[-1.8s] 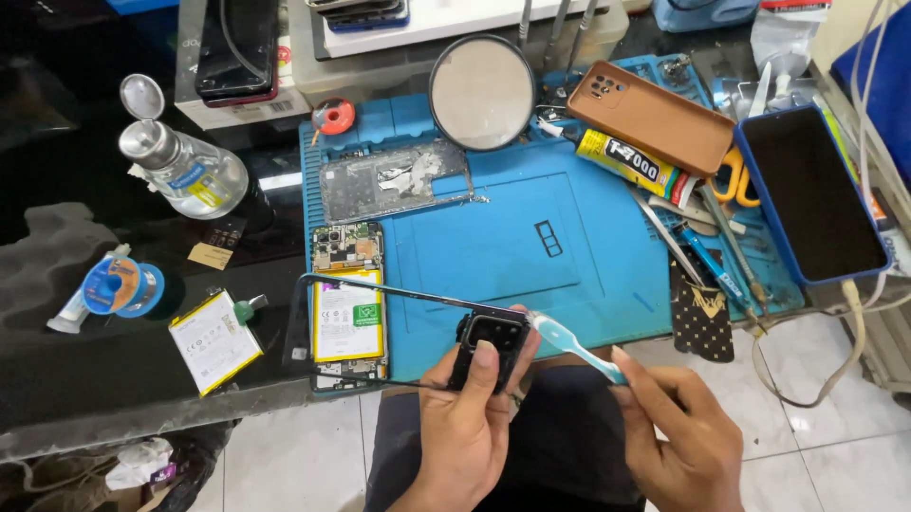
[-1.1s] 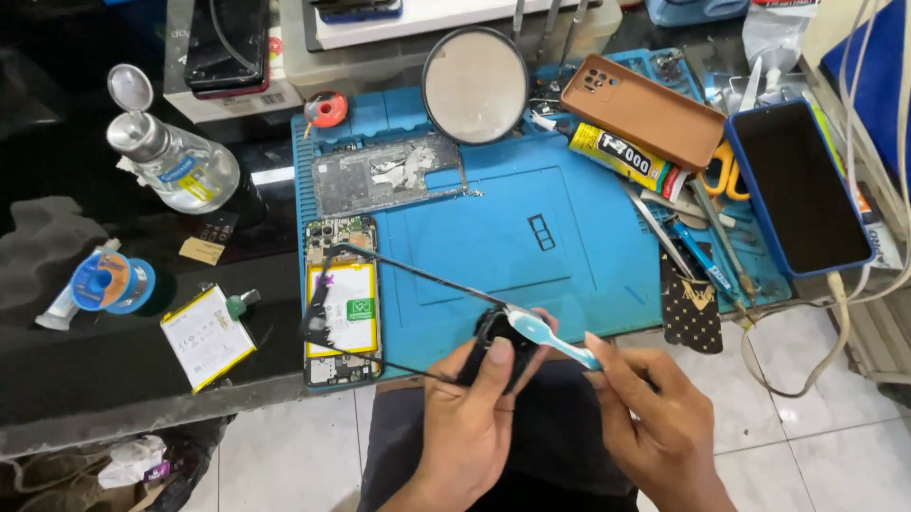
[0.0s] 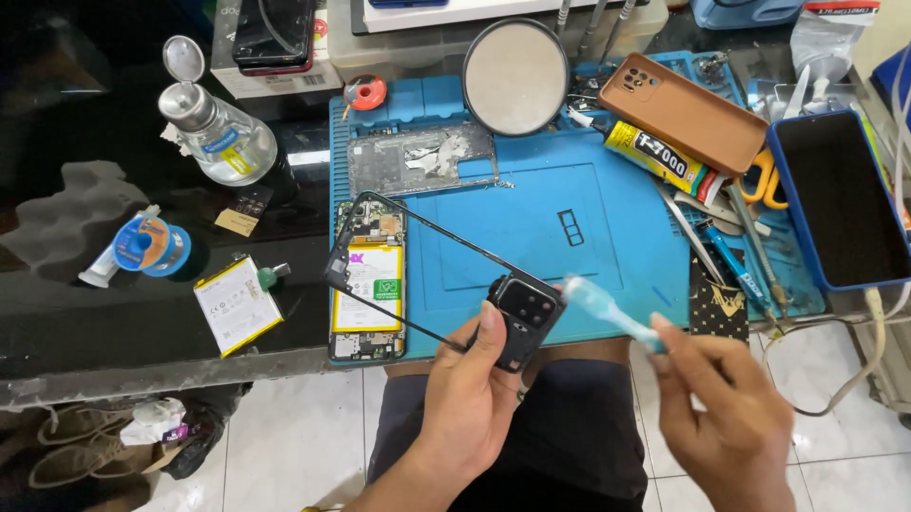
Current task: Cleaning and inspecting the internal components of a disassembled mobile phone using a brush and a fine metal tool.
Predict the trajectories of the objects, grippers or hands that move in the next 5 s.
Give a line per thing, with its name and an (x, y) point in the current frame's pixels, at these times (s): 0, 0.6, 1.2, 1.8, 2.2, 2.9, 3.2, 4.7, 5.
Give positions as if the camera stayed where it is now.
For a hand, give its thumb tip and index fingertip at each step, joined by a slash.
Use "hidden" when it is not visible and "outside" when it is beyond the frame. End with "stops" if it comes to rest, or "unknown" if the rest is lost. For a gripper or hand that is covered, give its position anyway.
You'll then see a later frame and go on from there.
black phone midframe: (444, 284) (431, 291) (420, 284) (392, 275) (373, 274) (387, 276) (394, 269) (163, 279) (180, 294)
teal and white toothbrush: (648, 338) (680, 306) (605, 388) (589, 414) (611, 387) (617, 382) (670, 335) (691, 231) (690, 227)
left hand: (486, 308)/(537, 294) (491, 338)/(519, 276) (459, 319)/(481, 242) (399, 309)/(487, 243) (387, 305)/(477, 242) (389, 300)/(471, 245) (433, 298)/(480, 249) (241, 328)/(193, 289) (249, 328)/(217, 293)
right hand: (651, 363)/(659, 323) (688, 332)/(696, 288) (626, 401)/(624, 368) (620, 417)/(602, 385) (624, 417)/(618, 378) (629, 399)/(628, 366) (680, 355)/(695, 326) (712, 254)/(721, 231) (709, 259)/(722, 227)

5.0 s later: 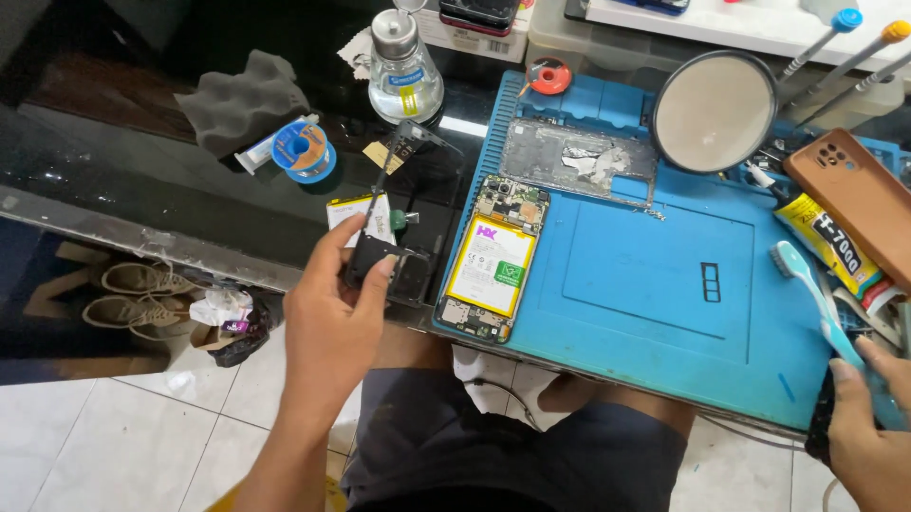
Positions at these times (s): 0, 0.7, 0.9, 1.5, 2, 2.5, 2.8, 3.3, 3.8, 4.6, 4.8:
black phone midframe: (406, 216) (416, 211) (416, 211) (416, 211) (416, 211) (386, 211) (398, 220) (418, 219) (424, 225) stops
white and yellow phone battery with green tab: (360, 225) (360, 226) (359, 229) (338, 227) (302, 218) (278, 228) (257, 228) (221, 219) (235, 223) stops
left hand: (385, 264)/(363, 220) (383, 255)/(386, 229) (358, 251)/(348, 213) (353, 253)/(302, 204) (301, 224)/(254, 183) (268, 227)/(222, 192) (240, 227)/(200, 189) (203, 218)/(186, 190) (477, 164)/(472, 124) (583, 198)/(632, 121) (572, 199)/(633, 114)
right hand: (838, 367)/(865, 340) (823, 362)/(845, 326) (813, 360)/(838, 324) (813, 370)/(839, 334) (713, 348)/(729, 303) (382, 298)/(367, 237) (369, 326)/(366, 257) (358, 290)/(381, 239) (492, 306)/(502, 265) (717, 345)/(715, 345) (720, 345)/(716, 348)

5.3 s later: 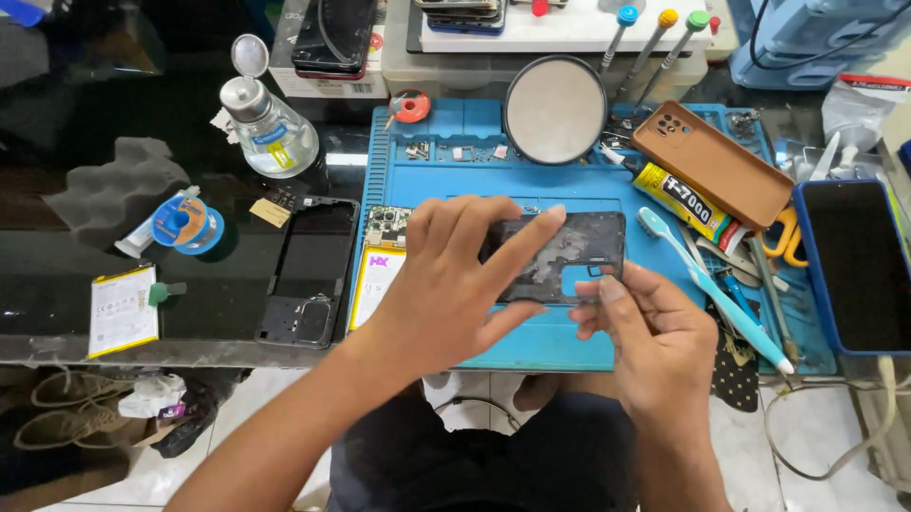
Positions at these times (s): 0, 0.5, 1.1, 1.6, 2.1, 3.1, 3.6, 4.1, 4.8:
teal and white toothbrush: (713, 289) (713, 289) (713, 289) (735, 255) (714, 249) stops
grey phone back cover: (552, 257) (509, 372) (483, 326) (488, 301) (489, 300) (491, 297) (490, 296) (494, 310) (496, 296)
metal tweezers: (696, 256) (696, 256) (696, 256) (696, 256) (696, 256) (688, 270) (730, 291) (670, 299) (626, 336)
left hand: (544, 310)/(547, 213) (488, 407)/(511, 365) (496, 310)/(461, 254) (495, 283)/(445, 231) (485, 279)/(442, 226) (481, 277)/(440, 228) (488, 280)/(435, 222) (495, 284)/(433, 220) (503, 299)/(485, 245)
right hand: (610, 284)/(615, 256) (593, 320)/(581, 300) (749, 306)/(756, 287) (759, 290)/(762, 257) (701, 298)/(701, 276) (709, 294)/(713, 285) (774, 291)/(808, 264) (695, 273)/(726, 270) (591, 347)/(600, 331)

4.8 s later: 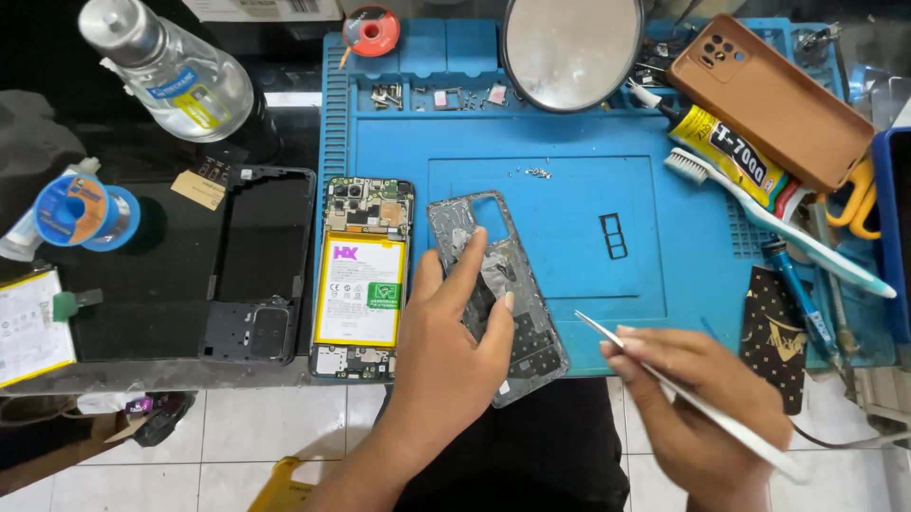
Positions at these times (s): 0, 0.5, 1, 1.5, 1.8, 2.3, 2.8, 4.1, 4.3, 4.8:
metal tweezers: (689, 397) (662, 398) (657, 410) (637, 409) (629, 399) (602, 393) (592, 393) (635, 400) (638, 380) (649, 348)
right hand: (616, 361)/(630, 344) (613, 373)/(629, 392) (609, 381)/(610, 377) (600, 381)/(603, 378) (597, 374)/(593, 372) (578, 369)/(582, 367) (568, 364)/(575, 367) (676, 441)/(600, 368) (753, 451)/(603, 359) (649, 363)/(623, 339)

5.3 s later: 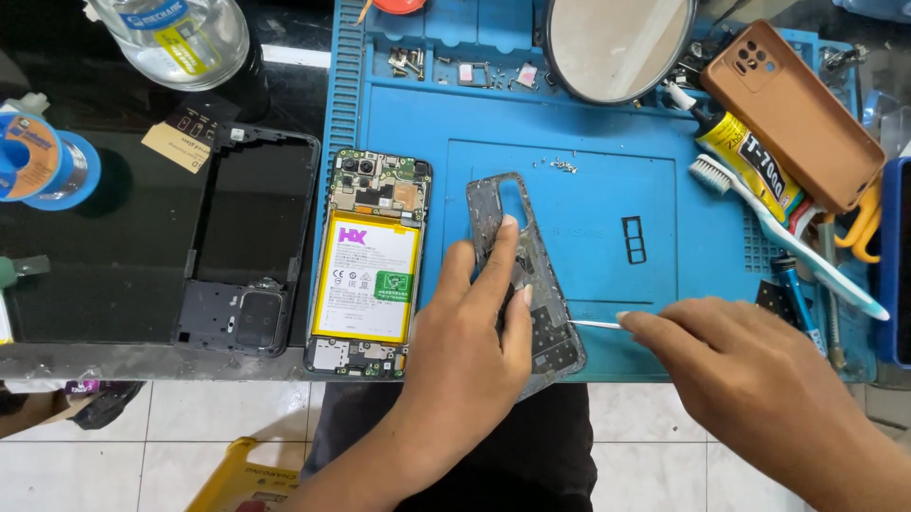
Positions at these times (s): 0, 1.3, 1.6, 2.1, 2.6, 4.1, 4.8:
metal tweezers: (648, 330) (619, 301) (619, 300) (621, 300) (621, 300) (612, 294) (612, 302)
left hand: (526, 296)/(510, 219) (526, 294)/(510, 219) (526, 294)/(509, 219) (527, 292)/(509, 218) (526, 293)/(509, 218) (526, 293)/(509, 218) (534, 303)/(475, 202)
right hand: (675, 351)/(634, 323) (651, 315)/(617, 295) (642, 315)/(626, 297) (637, 314)/(620, 286) (649, 309)/(628, 287) (620, 311)/(614, 289) (628, 311)/(620, 305)

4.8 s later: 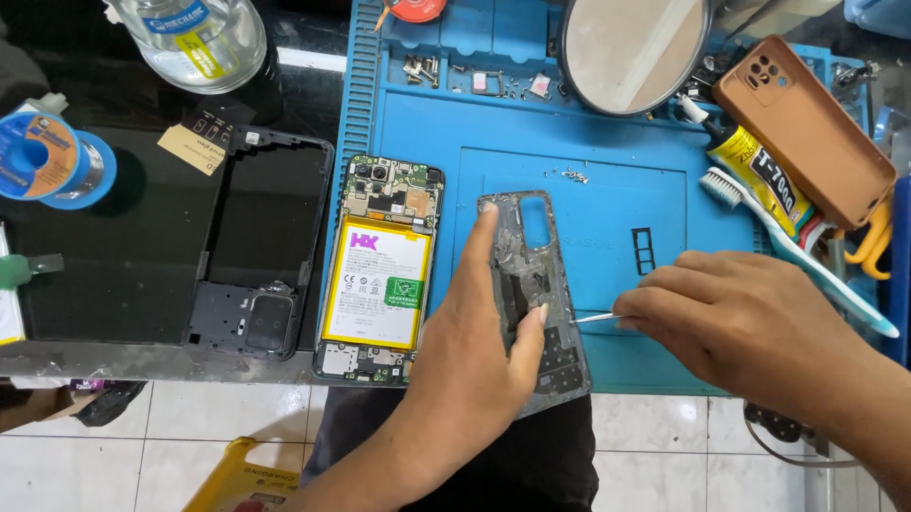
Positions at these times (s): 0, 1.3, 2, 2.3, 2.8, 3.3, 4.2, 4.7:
metal tweezers: (621, 314) (621, 309) (624, 309) (635, 311) (627, 303) (627, 304) (643, 312) (637, 316)
left hand: (544, 314)/(488, 212) (541, 309)/(464, 205) (543, 309)/(464, 204) (543, 308)/(465, 205) (542, 309)/(465, 204) (542, 309)/(465, 205) (541, 307)/(471, 210) (539, 306)/(471, 209)
right hand: (637, 323)/(629, 317) (638, 317)/(622, 303) (629, 322)/(629, 308) (641, 322)/(629, 308) (644, 313)/(627, 296) (639, 321)/(627, 302) (635, 326)/(622, 309) (628, 335)/(610, 297)

